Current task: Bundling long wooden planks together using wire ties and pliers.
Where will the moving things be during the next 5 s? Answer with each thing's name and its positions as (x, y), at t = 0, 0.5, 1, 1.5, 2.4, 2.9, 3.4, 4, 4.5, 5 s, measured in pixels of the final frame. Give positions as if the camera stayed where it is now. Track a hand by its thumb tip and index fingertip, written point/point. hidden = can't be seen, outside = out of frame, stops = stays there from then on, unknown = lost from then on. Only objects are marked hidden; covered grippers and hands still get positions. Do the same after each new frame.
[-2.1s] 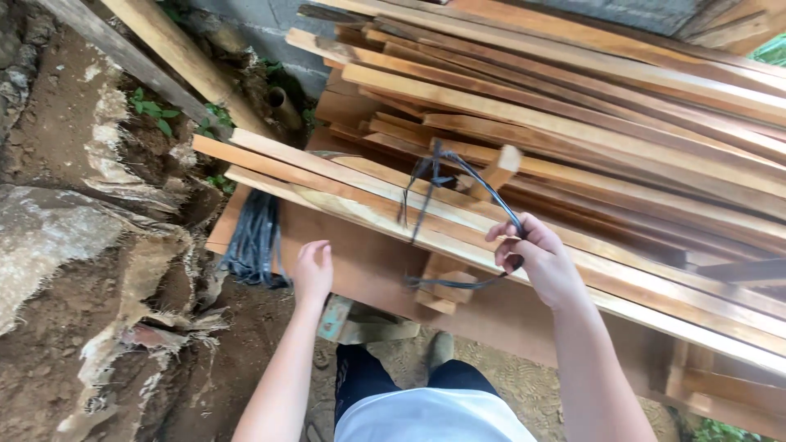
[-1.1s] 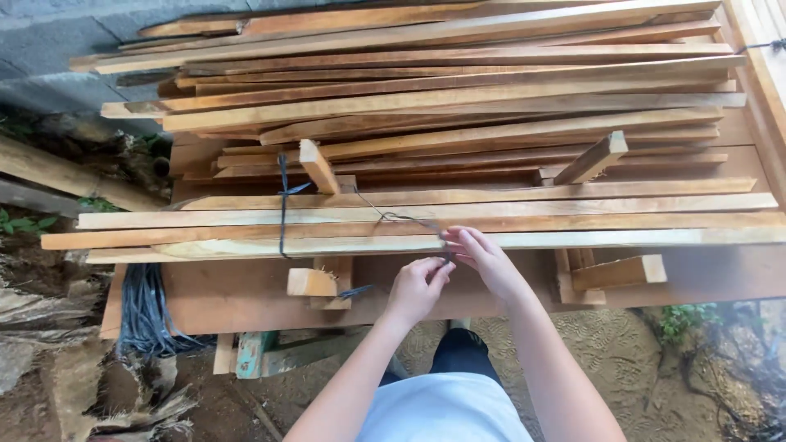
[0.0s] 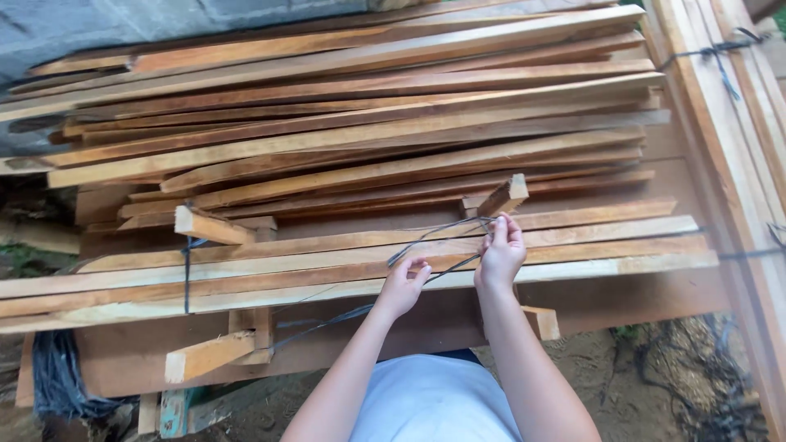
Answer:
black plastic tying strip: (452, 266) (417, 284) (370, 314) (370, 325) (352, 367) (354, 386) (354, 343) (358, 332) (372, 305) (393, 296)
left hand: (430, 270)/(426, 260) (411, 248)/(427, 255) (359, 251)/(374, 253) (360, 284)/(367, 301) (336, 301)/(347, 317) (295, 358)/(310, 360) (377, 302)/(370, 302) (370, 331)/(368, 312) (390, 300)/(385, 284) (387, 306)/(392, 321)
right hand: (505, 219)/(503, 214) (427, 247)/(426, 247) (372, 298)/(372, 294) (366, 290)/(360, 279) (372, 335)/(386, 328) (390, 309)/(395, 310) (373, 335)/(363, 334) (376, 307)/(368, 312) (385, 271)/(372, 280) (404, 277)/(393, 282)

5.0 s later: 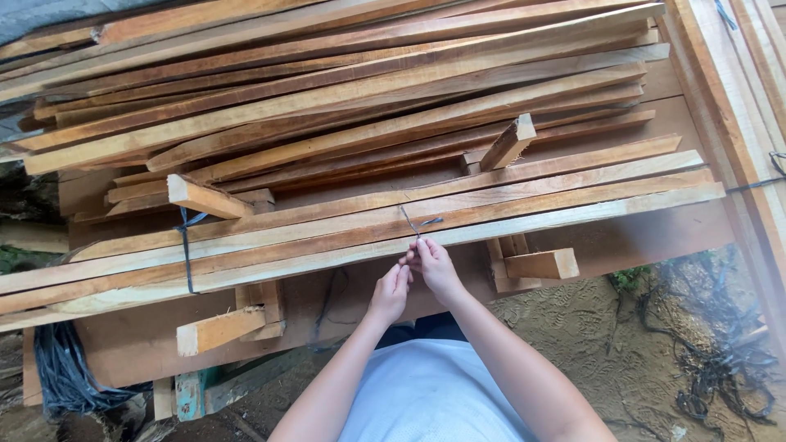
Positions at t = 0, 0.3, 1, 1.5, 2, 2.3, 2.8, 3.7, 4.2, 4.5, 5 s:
black plastic tying strip: (410, 258) (424, 271) (443, 311) (462, 303) hidden hidden hidden (427, 195) (433, 208) (435, 208) (440, 223)
left hand: (406, 269)/(412, 283) (410, 292)/(409, 309) (420, 339)/(415, 338) (427, 214)/(410, 201) (439, 204)/(423, 218) (438, 211)/(430, 223) (436, 214)/(430, 226) (426, 146)/(424, 177) (429, 156)/(425, 189) (427, 205)/(435, 195) (426, 200)/(429, 199)
right hand: (420, 238)/(409, 245) (434, 250)/(425, 255) (443, 303)/(442, 310) (449, 254)/(442, 261) (440, 272)/(438, 263) (440, 271)/(437, 267) (440, 268)/(434, 269) (453, 272)/(456, 281) (432, 200)/(426, 203) (435, 193)/(431, 195) (431, 207)/(437, 206)

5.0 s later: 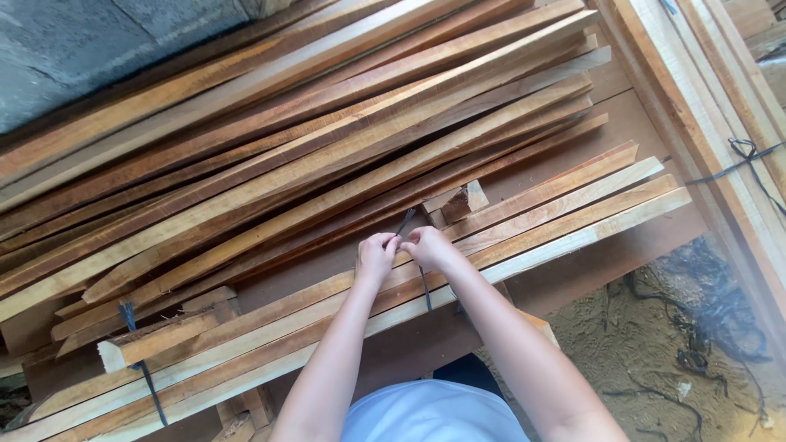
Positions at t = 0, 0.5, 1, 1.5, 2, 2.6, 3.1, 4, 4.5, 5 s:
black plastic tying strip: (415, 260) (416, 243) (397, 230) (388, 218) (374, 193) (385, 229) (388, 224) (402, 226) (399, 236) (403, 225)
left hand: (396, 240)/(399, 237) (390, 228)/(396, 238) (399, 224)/(401, 233) (387, 225)/(394, 237) (374, 219)/(383, 224) (374, 200)/(384, 205) (378, 200)/(387, 202) (384, 194)/(394, 202) (393, 210)/(401, 215) (408, 219)/(415, 226)
right hand: (403, 247)/(408, 241) (389, 182)/(389, 183) (344, 165)/(349, 166) (362, 54)/(391, 36) (366, 187)/(374, 168) (397, 260)/(391, 262) (397, 240)/(388, 246) (411, 184)/(395, 189) (418, 196)/(407, 204) (406, 236)/(396, 238)

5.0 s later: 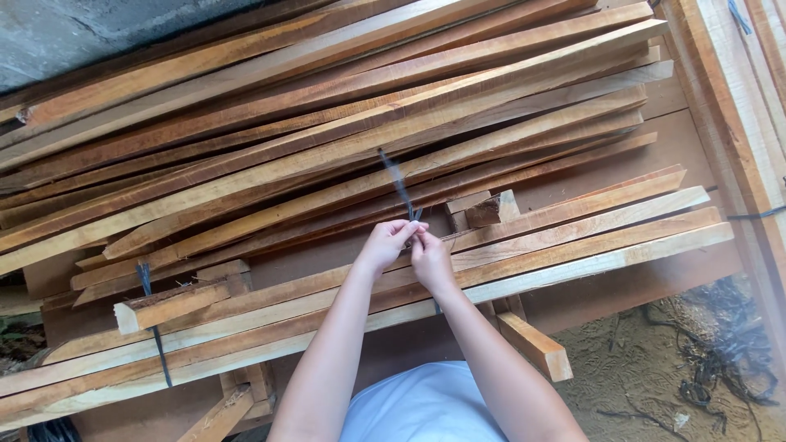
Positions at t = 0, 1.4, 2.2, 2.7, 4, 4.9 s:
black plastic tying strip: (414, 227) (426, 241) (420, 232) (409, 229) (412, 231) (413, 238)
left hand: (420, 222)/(426, 230) (426, 214)/(434, 220) (415, 213)/(423, 216) (405, 207)/(417, 212) (411, 219)/(415, 226) (411, 233)/(415, 230)
right hand: (416, 238)/(405, 239) (457, 241)/(460, 242) (414, 172)/(413, 170) (413, 246)/(423, 233) (413, 229)/(406, 237) (416, 233)/(412, 241)

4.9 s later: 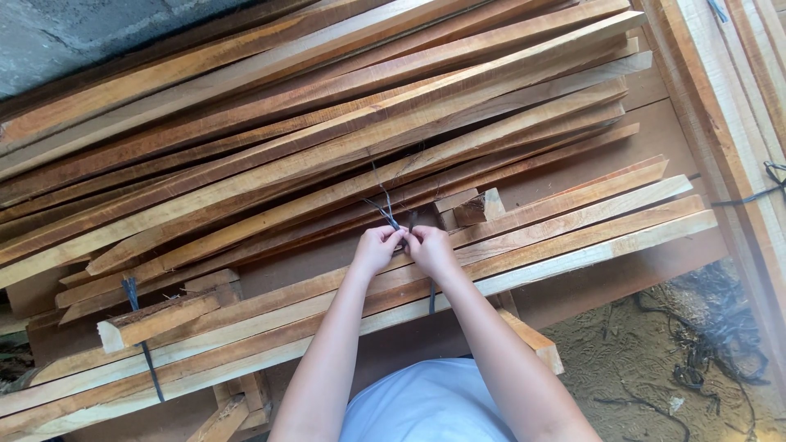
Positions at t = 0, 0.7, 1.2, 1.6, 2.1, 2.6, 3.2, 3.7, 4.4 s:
black plastic tying strip: (404, 238) (409, 244) (409, 249) (411, 250) (412, 257) (414, 244) (410, 236) (410, 236) (404, 238)
left hand: (402, 234)/(406, 230) (407, 238)/(409, 244) (405, 240)/(405, 251) (410, 238)/(410, 245) (414, 235)/(415, 244) (416, 228)/(418, 236) (397, 216)/(406, 222) (406, 226)/(406, 224) (404, 225)/(402, 222)
right hand: (406, 233)/(403, 242) (413, 249)/(406, 248) (417, 258)/(410, 254) (421, 264)/(413, 261) (420, 260)/(414, 264) (423, 254)/(416, 249) (414, 215)/(405, 220) (406, 223)/(424, 218) (409, 239)/(403, 240)

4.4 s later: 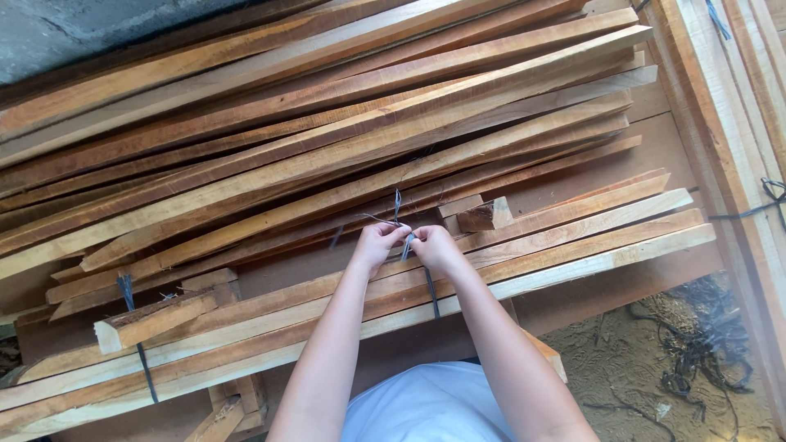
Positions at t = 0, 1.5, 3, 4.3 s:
left hand: (410, 230)/(407, 227) (387, 214)/(396, 222) (395, 232)/(402, 240) (402, 219)/(411, 228)
right hand: (415, 245)/(408, 245) (408, 282)/(411, 283) (403, 225)/(400, 247) (412, 267)/(412, 275)

